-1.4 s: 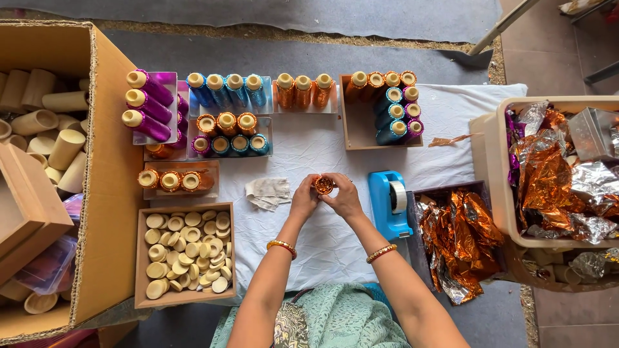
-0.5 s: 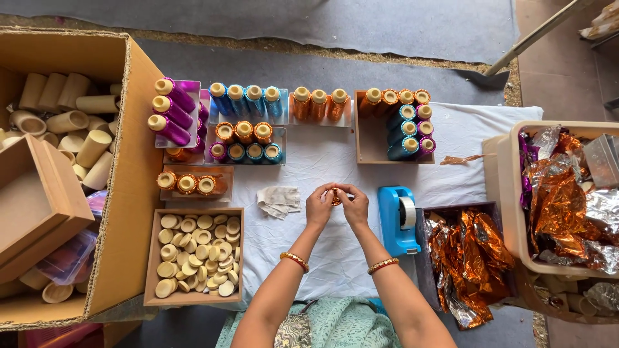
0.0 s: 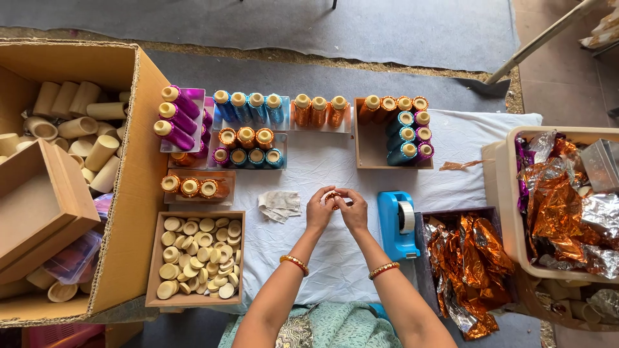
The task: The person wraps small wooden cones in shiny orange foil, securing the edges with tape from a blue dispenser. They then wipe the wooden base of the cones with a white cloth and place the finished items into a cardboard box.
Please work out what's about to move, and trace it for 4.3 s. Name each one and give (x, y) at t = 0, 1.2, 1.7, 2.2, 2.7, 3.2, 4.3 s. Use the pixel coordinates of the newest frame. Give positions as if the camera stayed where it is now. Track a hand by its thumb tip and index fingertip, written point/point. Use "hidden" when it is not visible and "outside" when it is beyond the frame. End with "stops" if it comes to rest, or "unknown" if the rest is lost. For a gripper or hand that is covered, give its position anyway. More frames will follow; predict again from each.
left hand: (332, 197)/(334, 187) (291, 237)/(281, 226) (299, 241)/(289, 229) (292, 240)/(281, 228) (290, 225)/(282, 212) (298, 213)/(292, 200) (262, 220)/(263, 211)

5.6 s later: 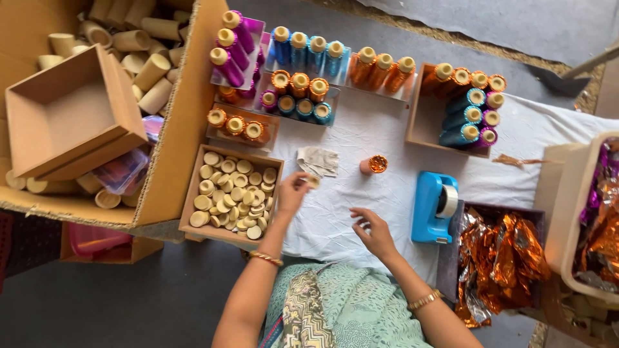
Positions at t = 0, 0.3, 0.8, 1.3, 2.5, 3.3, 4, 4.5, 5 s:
small white cloth: (318, 161) (319, 162) (326, 173) (364, 199) (353, 192) (328, 174) (334, 169) (332, 178) (334, 180)
round wooden base cap: (312, 181) (338, 183) (338, 183) hidden (333, 174) hidden hidden hidden hidden
left hand: (309, 182)/(307, 174) (324, 174)/(324, 165) (321, 182)/(318, 175) (338, 185)/(339, 171) (328, 174)/(328, 166) (327, 179)/(332, 164) (328, 181)/(333, 167) (327, 181)/(331, 169) (330, 189)/(329, 172)
right hand: (354, 225)/(351, 210) (353, 223)/(350, 210) (345, 235)/(350, 205) (357, 211)/(363, 193) (362, 202)/(356, 189) (334, 182)/(330, 176) (338, 178)/(335, 172) stops

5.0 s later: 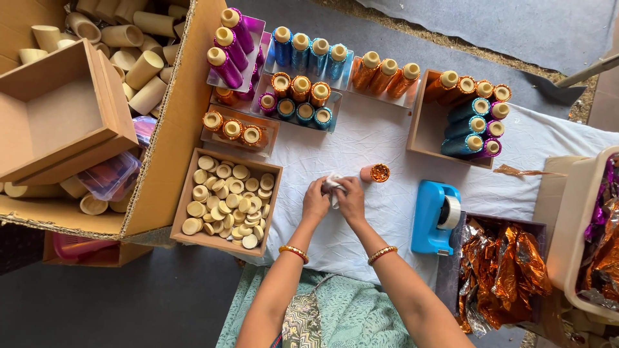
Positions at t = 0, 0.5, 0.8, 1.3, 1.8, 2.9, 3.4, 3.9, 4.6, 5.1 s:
small white cloth: (333, 187) (329, 183) (333, 182) (331, 176) (333, 174) (331, 172) (343, 170) (323, 183) (323, 188) (325, 199)
left hand: (327, 194)/(326, 177) (328, 192)/(327, 186) (330, 186)/(327, 181) (329, 181)/(327, 176) (328, 178)/(327, 174) (328, 177)/(326, 173) (323, 175)/(322, 171) (310, 177)/(317, 173) (311, 174)/(325, 170) (311, 172)/(322, 162)
right hand: (336, 188)/(336, 180) (334, 191)/(328, 178) (335, 184)/(333, 174) (336, 181)/(332, 170) (333, 178)/(331, 168) (333, 179)/(333, 167) (344, 178)/(344, 169) (327, 197)/(323, 184) (330, 197)/(321, 191) (321, 192)/(316, 185)

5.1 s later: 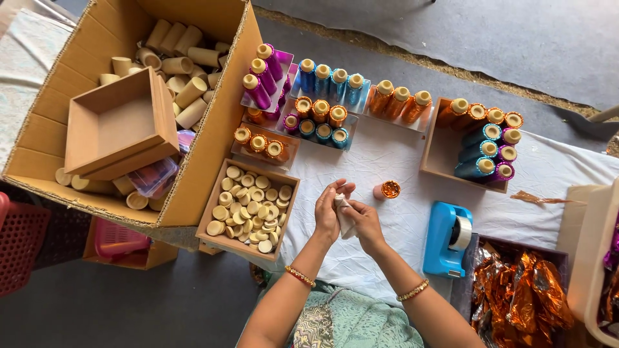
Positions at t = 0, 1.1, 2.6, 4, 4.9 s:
small white cloth: (344, 217) (345, 212) (365, 219) (356, 195) (358, 211)
left hand: (331, 190)/(342, 181) (333, 188)/(347, 178) (337, 195)/(343, 188) (347, 211)/(349, 195) (347, 213)/(349, 201)
right hand: (341, 209)/(336, 203) (344, 221)/(338, 208) (367, 211)/(363, 206) (357, 204)/(355, 191) (356, 218)/(358, 212)

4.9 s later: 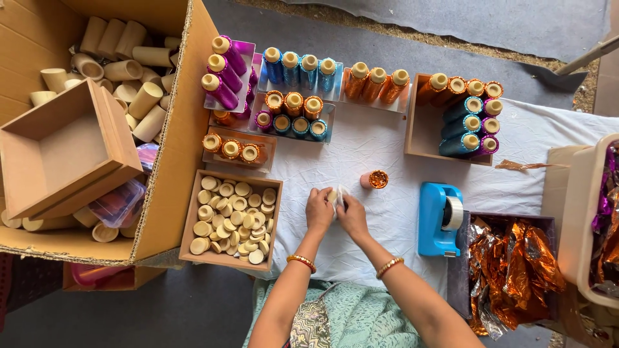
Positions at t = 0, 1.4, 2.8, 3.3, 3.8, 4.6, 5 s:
left hand: (329, 201)/(329, 188) (253, 158)/(246, 138) (332, 207)/(334, 191) (217, 170)/(217, 165) (203, 159)/(211, 154) (335, 206)/(333, 196) (330, 206)/(333, 193)
right hand: (338, 204)/(340, 198) (332, 200)/(327, 189) (338, 203)/(339, 194) (336, 203)/(337, 191) (334, 203)/(336, 190) (338, 204)/(335, 193) (338, 205)/(337, 196)

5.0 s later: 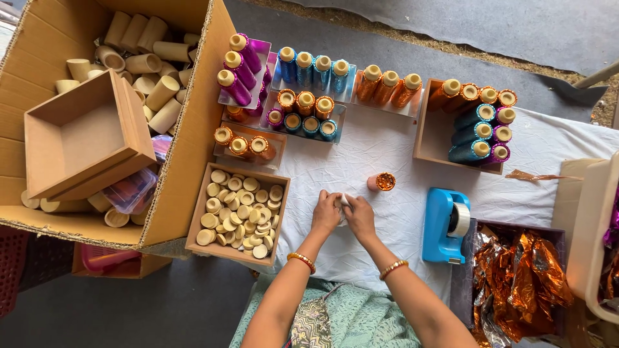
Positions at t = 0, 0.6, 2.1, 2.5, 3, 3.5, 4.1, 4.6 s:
small white cloth: (343, 205) (339, 205) (341, 210) (341, 205) (340, 202) (339, 195) (335, 190) (340, 197)
left hand: (336, 207)/(340, 194) (336, 205)/(338, 195) (333, 206)/(336, 192) (334, 205)/(335, 190) (333, 207)/(332, 195) (335, 196)/(335, 187) (329, 192)/(328, 191) (331, 193)/(331, 187)
right hand: (344, 206)/(344, 197) (342, 203)/(340, 193) (344, 210)/(342, 200) (344, 206)/(345, 200) (342, 201)/(342, 196) (343, 195)/(340, 184) (341, 195)/(335, 180) (343, 199)/(339, 185)

